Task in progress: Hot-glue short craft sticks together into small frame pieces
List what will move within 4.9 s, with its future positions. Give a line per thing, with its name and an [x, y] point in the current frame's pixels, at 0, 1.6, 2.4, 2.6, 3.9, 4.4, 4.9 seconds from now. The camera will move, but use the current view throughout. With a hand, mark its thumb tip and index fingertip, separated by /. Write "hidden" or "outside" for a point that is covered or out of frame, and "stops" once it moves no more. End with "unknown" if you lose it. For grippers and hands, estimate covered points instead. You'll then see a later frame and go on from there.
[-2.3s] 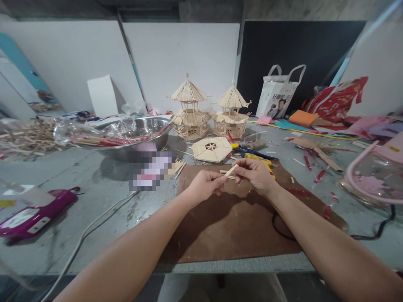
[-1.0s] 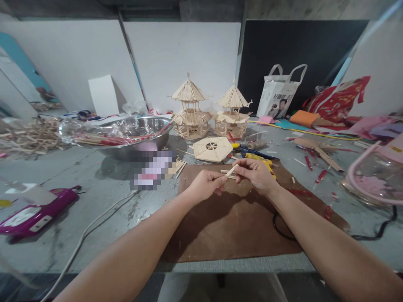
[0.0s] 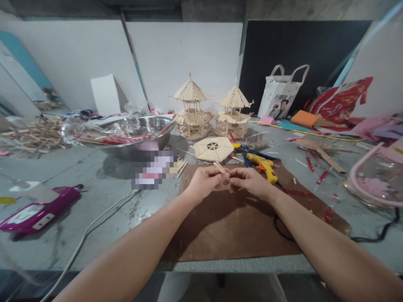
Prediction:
small bundle of wooden craft sticks: [221, 169] [221, 171] [215, 167] [214, 168] [208, 165] stops
yellow hot glue gun: [263, 164] [254, 158] [262, 149] [262, 147] [238, 161] [240, 159] [241, 158]
left hand: [227, 175]/[229, 176] [222, 169]/[228, 174] [217, 165]/[223, 169] [217, 165]/[222, 168] [211, 161]/[213, 166] [211, 161]/[216, 163] [212, 161]/[216, 163]
right hand: [229, 181]/[225, 180] [253, 155]/[255, 157] [263, 149]/[262, 154] [261, 147]/[259, 153] [236, 172]/[237, 167] [238, 170]/[241, 174] [238, 169]/[238, 169]

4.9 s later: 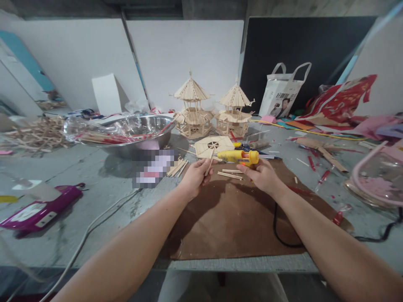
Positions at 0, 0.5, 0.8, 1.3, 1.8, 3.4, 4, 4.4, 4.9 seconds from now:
small bundle of wooden craft sticks: [209, 164] [209, 164] [210, 164] [210, 164] [210, 163] [223, 167] [230, 171] stops
yellow hot glue gun: [242, 157] [243, 155] [243, 156] [244, 155] [245, 154] [259, 160] stops
left hand: [212, 160]/[217, 162] [212, 160]/[217, 162] [211, 160]/[218, 162] [211, 160]/[218, 163] [211, 160]/[218, 163] [224, 168]/[228, 172] [232, 174]/[234, 181] stops
right hand: [238, 168]/[239, 168] [239, 166]/[239, 165] [240, 165]/[241, 166] [240, 165]/[239, 163] [241, 163]/[240, 164] [258, 159]/[264, 164] [237, 163]/[234, 166] stops

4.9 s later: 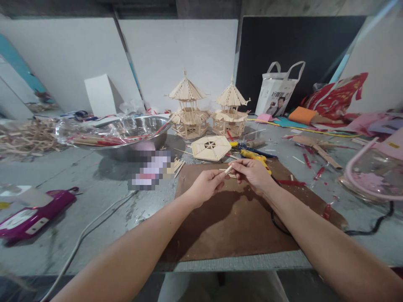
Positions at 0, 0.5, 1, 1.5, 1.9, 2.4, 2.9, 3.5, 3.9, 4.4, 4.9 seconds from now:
left hand: [227, 173]/[230, 183] [227, 173]/[230, 181] [227, 173]/[229, 183] [227, 174]/[229, 183] [226, 174]/[228, 183] [227, 174]/[228, 184] [224, 169]/[226, 182] [217, 167]/[219, 166] stops
right hand: [232, 164]/[230, 166] [232, 165]/[230, 166] [232, 165]/[230, 166] [232, 165]/[230, 166] [232, 165]/[230, 166] [232, 165]/[230, 166] [234, 163]/[232, 163] [237, 163]/[235, 160] [235, 172]/[230, 165] [230, 174]/[227, 171] [228, 175]/[226, 172]

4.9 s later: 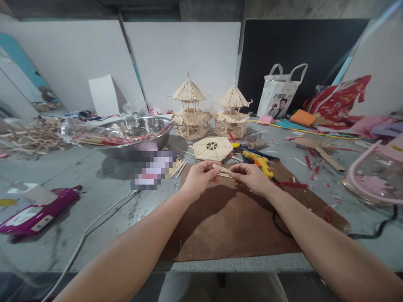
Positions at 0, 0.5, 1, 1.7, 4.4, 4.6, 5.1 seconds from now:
small bundle of wooden craft sticks: [224, 169] [219, 168] [212, 163] [213, 163] [212, 162] [206, 160] [204, 159]
yellow hot glue gun: [259, 162] [259, 162] [253, 158] [258, 155] [249, 151] [248, 155] [235, 194]
left hand: [221, 170]/[220, 166] [226, 173]/[227, 172] [214, 164]/[220, 163] [214, 164]/[218, 166] [214, 163]/[215, 167] [209, 160]/[210, 163] [208, 160]/[210, 163]
right hand: [230, 176]/[228, 173] [225, 176]/[223, 176] [252, 158]/[254, 160] [259, 157]/[261, 162] [246, 156]/[246, 164] [246, 157]/[246, 168] [232, 190]/[240, 201]

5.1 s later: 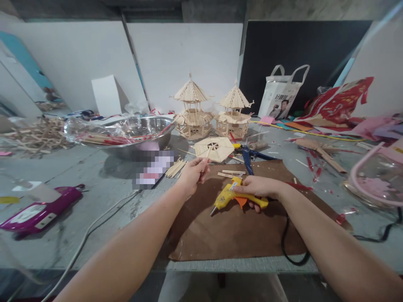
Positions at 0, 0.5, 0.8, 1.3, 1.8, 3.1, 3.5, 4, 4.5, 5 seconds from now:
small bundle of wooden craft sticks: [206, 159] [229, 168] [229, 171] [229, 171] [230, 171] [230, 166] stops
left hand: [209, 160]/[211, 163] [227, 174]/[227, 178] [229, 176]/[229, 182] [230, 176]/[228, 186] [227, 175]/[232, 172] [222, 170]/[226, 167] stops
right hand: [234, 190]/[241, 201] [239, 162]/[235, 164] [236, 167]/[234, 168] [236, 167]/[234, 167] [236, 166]/[235, 167] [239, 166]/[236, 161] stops

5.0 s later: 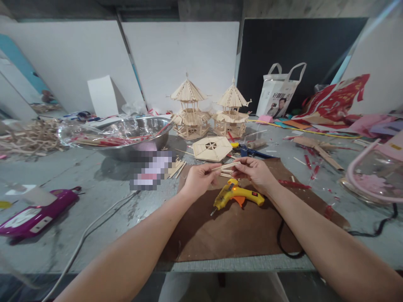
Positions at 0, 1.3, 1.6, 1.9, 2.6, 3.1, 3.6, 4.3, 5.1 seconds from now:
left hand: [221, 172]/[222, 166] [217, 169]/[219, 164] [215, 167]/[216, 164] stops

